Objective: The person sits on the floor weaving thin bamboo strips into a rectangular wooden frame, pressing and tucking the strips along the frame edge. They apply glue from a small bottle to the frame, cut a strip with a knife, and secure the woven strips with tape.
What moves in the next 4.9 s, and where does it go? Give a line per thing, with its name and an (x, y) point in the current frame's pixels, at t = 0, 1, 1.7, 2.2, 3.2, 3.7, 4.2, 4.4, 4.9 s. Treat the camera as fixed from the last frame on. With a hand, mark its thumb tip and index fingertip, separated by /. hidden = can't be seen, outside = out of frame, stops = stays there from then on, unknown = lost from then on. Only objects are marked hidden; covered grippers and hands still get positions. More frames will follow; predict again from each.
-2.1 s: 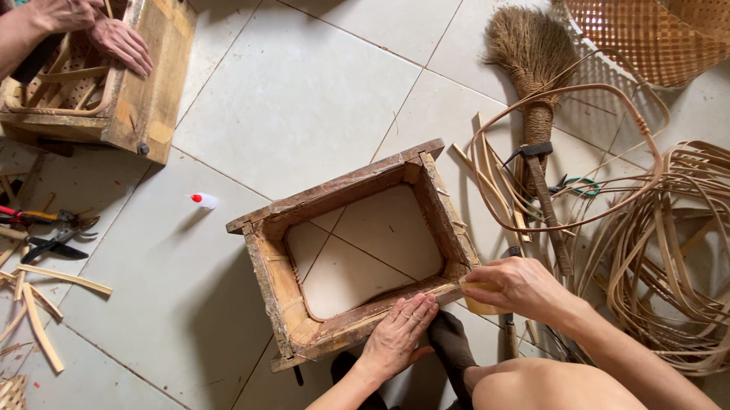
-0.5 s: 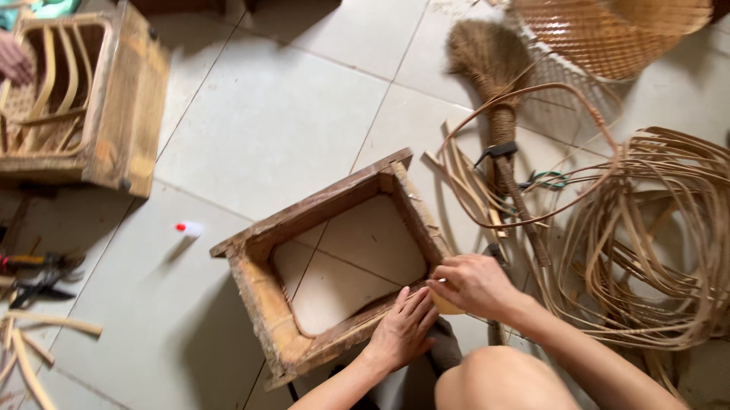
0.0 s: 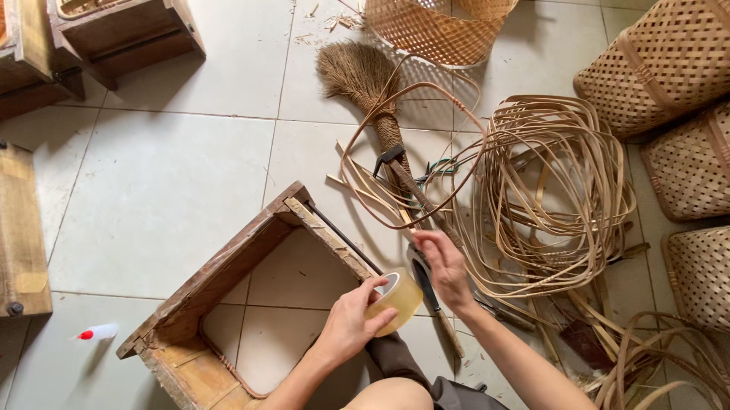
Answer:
roll of clear yellowish tape: (395, 301) (387, 287) (386, 281) (393, 287) (412, 252) (309, 259) (318, 260) stops
black-bladed knife: (433, 303) (387, 337) (389, 324) (361, 289) (405, 300) (430, 307) stops
left hand: (392, 314)/(384, 281) (380, 284)/(378, 268) (381, 277)/(380, 266) (395, 290)/(389, 280) (386, 258)/(395, 246) (267, 272)/(289, 261) (277, 274)/(299, 264) stops
right hand: (419, 249)/(412, 241) (389, 356)/(388, 350) (387, 335)/(386, 345) (384, 333)/(387, 343) (396, 322)/(393, 334) (424, 296)/(429, 277) (350, 280)/(358, 265) (352, 280)/(359, 273) (352, 282)/(354, 276)

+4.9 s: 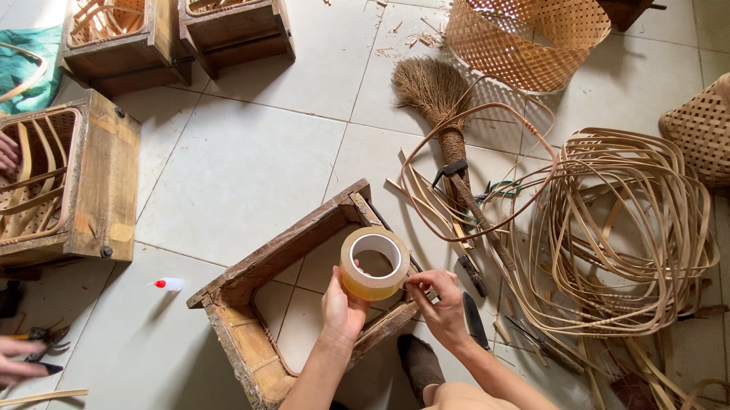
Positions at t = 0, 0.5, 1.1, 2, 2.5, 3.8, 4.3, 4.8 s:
roll of clear yellowish tape: (374, 263) (392, 283) (574, 391) hidden hidden hidden hidden hidden
left hand: (335, 269)/(354, 262) (350, 277)/(370, 278) (324, 292)/(327, 274) (325, 396)/(324, 377) (355, 396)/(338, 366) (344, 363)/(329, 341) (333, 376)/(314, 351) (346, 373)/(325, 348)
right hand: (409, 287)/(412, 281) (446, 275)/(436, 265) (590, 373)/(592, 364) (422, 330)/(406, 319) (392, 360)/(363, 349) (374, 344)/(354, 329) (379, 333)/(368, 308) (371, 347)/(360, 326)

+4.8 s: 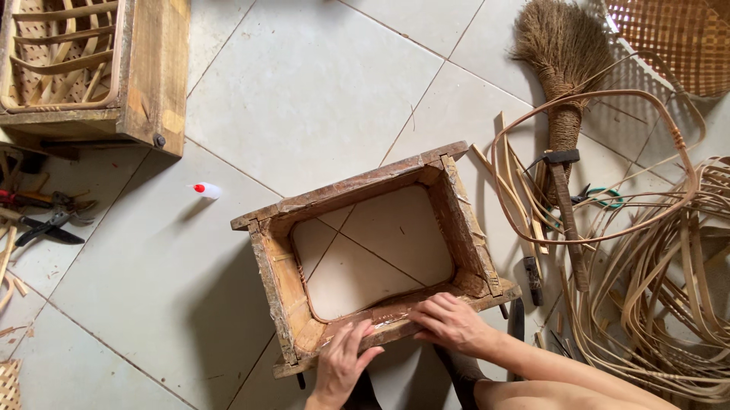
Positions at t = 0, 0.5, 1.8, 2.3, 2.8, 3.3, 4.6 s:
black-bladed knife: (517, 328) (517, 328) (517, 328) (435, 343) (351, 359) (340, 367) (347, 369)
left hand: (380, 350)/(366, 320) (329, 365)/(308, 339) (284, 349)/(276, 335) (305, 346)/(296, 349) (307, 343)/(299, 344) (311, 343)/(306, 341) (307, 368)/(302, 362)
right hand: (418, 337)/(412, 313) (466, 317)/(458, 290) (520, 378)/(534, 353) (565, 369)/(573, 324) (361, 391)/(353, 390) (347, 396)/(339, 395) (352, 388)/(350, 381)

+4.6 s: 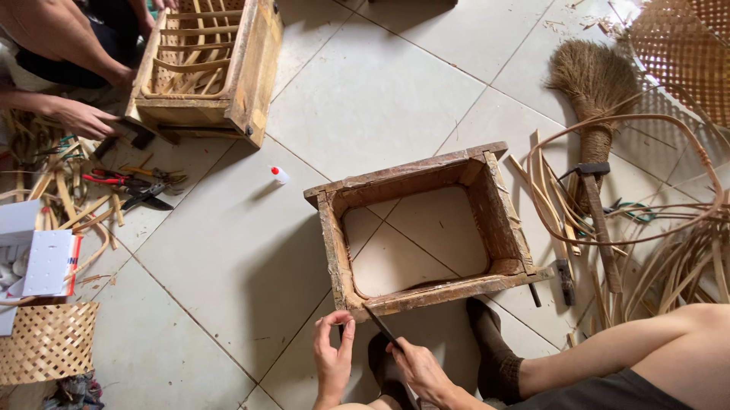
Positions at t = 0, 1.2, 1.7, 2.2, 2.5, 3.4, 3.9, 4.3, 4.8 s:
black-bladed knife: (387, 333) hidden (404, 303) (401, 304) (413, 291) (409, 297) outside (682, 288) (534, 318)
left hand: (353, 323)/(350, 317) (384, 328)/(385, 323) (382, 322)/(383, 315) (383, 323)/(382, 320) (378, 321)/(387, 320) (391, 319)/(392, 313) (446, 315)/(450, 286) (460, 310)/(472, 279) (467, 305)/(458, 252)
right hand: (392, 347)/(389, 341) (396, 338)/(392, 330) (401, 334)/(394, 315) (396, 333)/(394, 314) (401, 320)/(402, 320) (408, 323)/(411, 312) outside (586, 315)/(585, 309) (534, 297)/(537, 276)

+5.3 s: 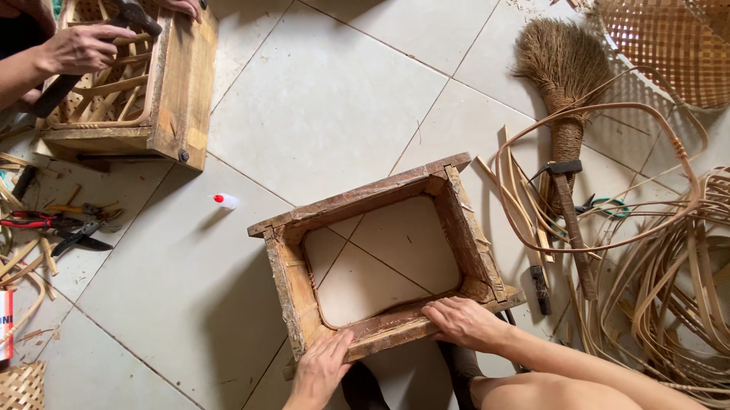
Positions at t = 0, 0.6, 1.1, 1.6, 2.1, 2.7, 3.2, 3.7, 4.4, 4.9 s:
left hand: (348, 367)/(349, 331) (364, 290)/(362, 269) (332, 210)/(323, 191) (330, 215)/(329, 200) (330, 218)/(333, 208) (323, 226)/(324, 223) (330, 214)/(332, 218) (337, 214)/(338, 218) (338, 213)/(338, 217) (338, 216)/(331, 205)
right hand: (434, 339)/(427, 310) (413, 303)/(395, 285) (366, 194)/(357, 178) (372, 208)/(372, 209) (381, 195)/(384, 199) (398, 195)/(397, 196) (393, 201)/(392, 198) (389, 211)/(385, 207) (370, 206)/(366, 211) (363, 202)/(362, 211)

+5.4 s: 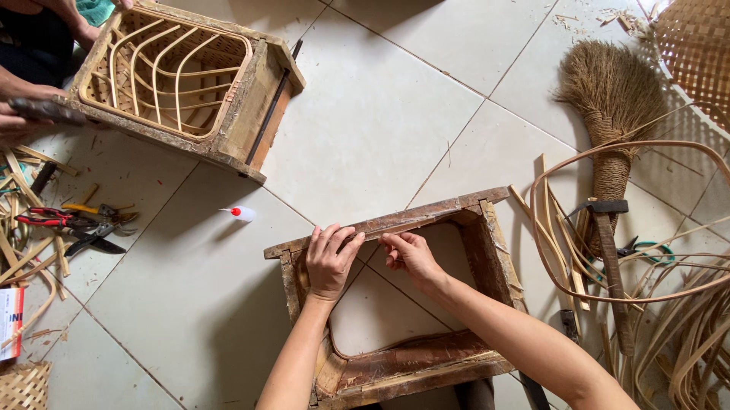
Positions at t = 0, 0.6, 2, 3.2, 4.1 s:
strip of clear tape: (374, 235) (376, 230) (368, 228) (393, 220) (427, 212)
left hand: (355, 243)/(360, 233) (356, 241)/(359, 235) (354, 236)/(350, 225) (356, 240)/(357, 235) (387, 235)/(398, 223)
right hand: (387, 236)/(383, 244) (390, 249)/(387, 250) (379, 233)/(385, 226) (411, 215)/(415, 212) (454, 207)/(456, 204)

